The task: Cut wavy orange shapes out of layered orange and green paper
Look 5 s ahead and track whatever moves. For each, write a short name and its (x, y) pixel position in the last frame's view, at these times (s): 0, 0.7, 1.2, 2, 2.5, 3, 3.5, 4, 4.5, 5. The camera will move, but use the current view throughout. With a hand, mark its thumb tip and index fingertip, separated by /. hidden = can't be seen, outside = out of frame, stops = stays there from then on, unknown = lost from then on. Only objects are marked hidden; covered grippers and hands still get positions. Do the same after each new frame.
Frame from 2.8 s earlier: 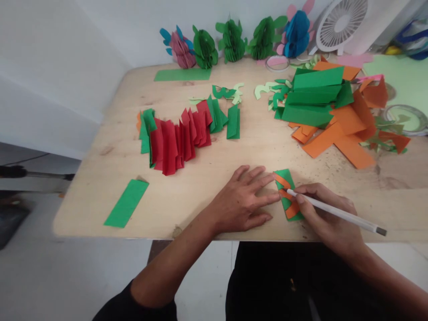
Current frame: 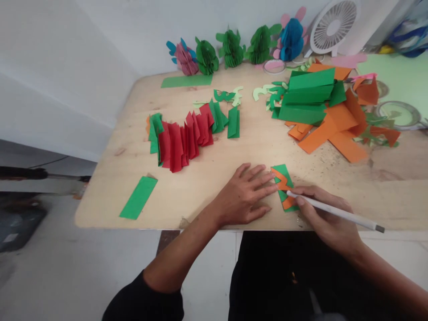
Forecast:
white pen: (335, 211) (327, 210) (327, 210) (332, 211) (337, 214) (337, 216) (337, 217) (340, 220) stops
right hand: (297, 199)/(291, 194) (294, 198)/(290, 196) (294, 198)/(289, 195) (297, 197)/(294, 196) (300, 199)/(298, 200) (300, 200)/(297, 200) (301, 200)/(299, 200) (303, 202)/(300, 202) stops

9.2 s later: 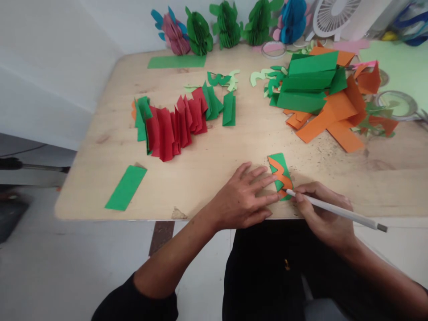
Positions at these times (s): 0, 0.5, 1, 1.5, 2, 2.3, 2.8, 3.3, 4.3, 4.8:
white pen: (336, 210) (338, 207) (334, 204) (338, 207) (337, 208) (334, 206) (356, 202) (337, 206) (329, 205) (330, 206)
left hand: (270, 215)/(280, 198) (270, 214)/(280, 198) (270, 214)/(279, 199) (270, 214)/(279, 200) (270, 214)/(279, 199) (270, 214)/(279, 200) (269, 201)/(272, 190) (278, 184)/(274, 177) (270, 174)/(275, 162) (271, 173)/(272, 173)
right hand: (298, 193)/(296, 196) (297, 191)/(297, 193) (298, 188)/(296, 190) (300, 191)/(300, 194) (300, 192)/(299, 195) (299, 191)/(297, 192) (323, 184)/(313, 175) (317, 188)/(308, 177) stops

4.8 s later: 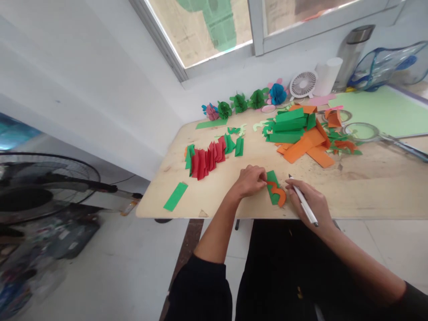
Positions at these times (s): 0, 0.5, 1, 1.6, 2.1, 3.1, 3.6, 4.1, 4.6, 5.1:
white pen: (304, 202) (304, 201) (321, 202) (316, 201) (316, 200) (312, 203) (319, 205) (324, 206) stops
wavy orange paper template: (277, 192) (283, 187) (297, 184) (296, 184) (296, 184) (293, 187) (299, 185) stops
folded green paper strip: (274, 187) (274, 187) (271, 181) (253, 159) (253, 156) (250, 154) stops
folded orange paper strip: (298, 149) (298, 149) (298, 149) (298, 149) (298, 149) (298, 149) (300, 150) (286, 174) (285, 171) (313, 140)
left hand: (264, 183)/(264, 183) (270, 175)/(272, 175) (273, 199)/(276, 197) (254, 175)/(256, 171) (255, 172)/(258, 172) (252, 170)/(256, 165) (287, 153)/(287, 155) (283, 183)/(281, 185) (289, 189)/(289, 182) (303, 149)/(308, 139)
right hand: (290, 190)/(285, 183) (290, 188)/(290, 184) (305, 187)/(305, 182) (305, 189)/(304, 182) (305, 188)/(303, 183) (302, 189)/(300, 184) (307, 189)/(306, 183) (310, 189)/(310, 182) stops

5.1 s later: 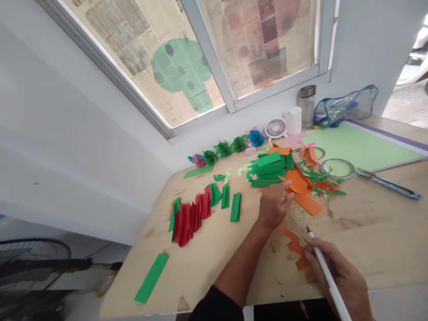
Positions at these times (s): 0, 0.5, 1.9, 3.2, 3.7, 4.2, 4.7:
white pen: (328, 278) (329, 280) (329, 281) (330, 277) (329, 276) (329, 277) (320, 273)
wavy orange paper template: (295, 246) (295, 246) (294, 246) (294, 243) (293, 244) (293, 244) (285, 248)
folded green paper strip: (266, 183) (268, 182) (253, 191) (265, 248) (262, 259) (273, 265) (268, 259)
left hand: (288, 195)/(290, 183) (266, 189)/(270, 191) (245, 194)/(246, 194) (261, 253)/(263, 252) (254, 255)/(257, 257) (269, 256)/(272, 249) (265, 271)/(268, 259)
right hand: (307, 255)/(307, 244) (306, 254)/(306, 244) (307, 254)/(305, 244) (305, 252)/(305, 240) (305, 252)/(305, 240) (303, 251)/(304, 239) (294, 252)/(293, 242)

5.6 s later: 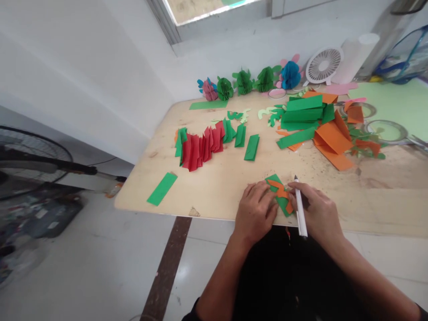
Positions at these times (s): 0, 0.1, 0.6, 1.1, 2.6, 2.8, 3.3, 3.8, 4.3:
white pen: (300, 209) (299, 208) (323, 208) (329, 209) (327, 215) (327, 216) (321, 214) (309, 209) (298, 211)
wavy orange paper template: (282, 193) (282, 193) (296, 184) (301, 183) (296, 193) (294, 195) (292, 193) (283, 192) (277, 191)
left hand: (276, 203)/(278, 198) (276, 203)/(278, 197) (269, 182)/(273, 177) (268, 191)/(267, 185) (271, 197)/(269, 192) (270, 197)/(269, 192) (262, 197)/(267, 191) (269, 206)/(271, 197) (270, 205)/(270, 196)
right hand: (291, 194)/(288, 188) (291, 194)/(286, 188) (306, 189)/(307, 181) (311, 190)/(312, 181) (306, 198)/(305, 190) (306, 201)/(303, 193) (303, 197)/(299, 190) (291, 194)/(290, 188) (284, 197)/(282, 189)

